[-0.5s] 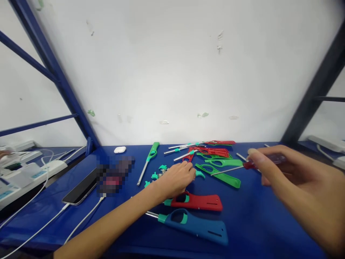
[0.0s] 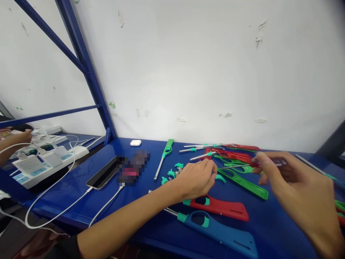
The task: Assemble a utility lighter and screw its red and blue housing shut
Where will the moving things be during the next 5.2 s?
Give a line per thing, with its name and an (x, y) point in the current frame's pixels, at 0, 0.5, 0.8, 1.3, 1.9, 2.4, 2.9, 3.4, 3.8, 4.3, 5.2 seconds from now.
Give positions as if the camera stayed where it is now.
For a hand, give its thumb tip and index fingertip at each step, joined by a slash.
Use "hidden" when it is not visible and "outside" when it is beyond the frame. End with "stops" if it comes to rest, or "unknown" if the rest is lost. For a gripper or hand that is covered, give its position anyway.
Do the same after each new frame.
small screwdriver with red and purple handle: (254, 164) (249, 168) (253, 169) (254, 168) (248, 170) (243, 174) (243, 177) (258, 172) stops
left hand: (217, 181)/(215, 173) (223, 183)/(218, 176) (222, 177)/(217, 171) (222, 174)/(216, 170) (221, 175)/(215, 170) (220, 181)/(216, 174) (219, 182)/(216, 176) (222, 179)/(219, 175) stops
right hand: (255, 157)/(256, 161) (250, 164)/(251, 166) (256, 161)/(256, 166) (257, 160)/(256, 167) (251, 167)/(248, 170) (249, 175)/(244, 176) (248, 177)/(245, 177) (268, 165)/(260, 171) stops

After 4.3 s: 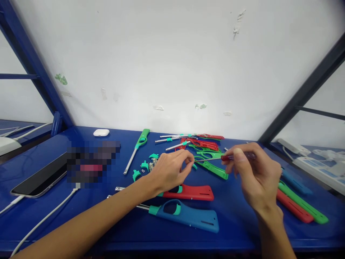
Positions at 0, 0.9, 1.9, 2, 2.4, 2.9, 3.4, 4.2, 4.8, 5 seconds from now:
small screwdriver with red and purple handle: (224, 158) (225, 158) (223, 162) (225, 164) (236, 189) (237, 194) (235, 199) (234, 201) (233, 205) (235, 204)
tiny silver screw: (194, 161) (195, 161) (197, 168) (201, 175) hidden hidden hidden hidden hidden hidden
left hand: (196, 165)/(192, 162) (195, 166)/(193, 163) (195, 170)/(195, 171) (198, 177)/(198, 179) (220, 217)/(216, 217) (220, 217)/(216, 219) (219, 216)/(215, 217) (219, 215)/(219, 218) (220, 217)/(219, 220) (220, 219)/(220, 220)
right hand: (233, 151)/(226, 158) (233, 152)/(227, 158) (220, 156)/(222, 159) (219, 157)/(222, 153) (243, 177)/(226, 171) (243, 188)/(225, 184) (239, 194)/(227, 191) (241, 199)/(236, 203) (242, 209)/(237, 205) (235, 210)/(237, 201)

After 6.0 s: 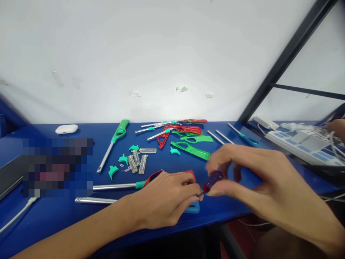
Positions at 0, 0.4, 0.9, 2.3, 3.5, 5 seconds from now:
right hand: (207, 183)/(209, 176) (209, 192)/(213, 183) (216, 200)/(204, 183) (207, 203)/(214, 184) (216, 193)/(203, 182) (219, 196)/(208, 189)

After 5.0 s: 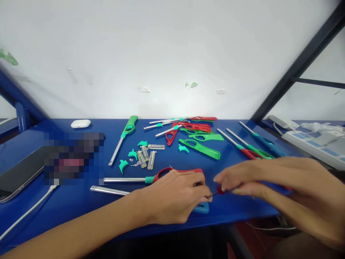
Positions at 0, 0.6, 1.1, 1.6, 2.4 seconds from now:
small screwdriver with red and purple handle: (221, 190) (222, 193) (220, 193) (217, 187) (260, 164)
right hand: (235, 196)/(222, 189) (235, 190)/(226, 187) (241, 203)/(222, 189) (229, 200)/(216, 172) (278, 164)/(269, 160)

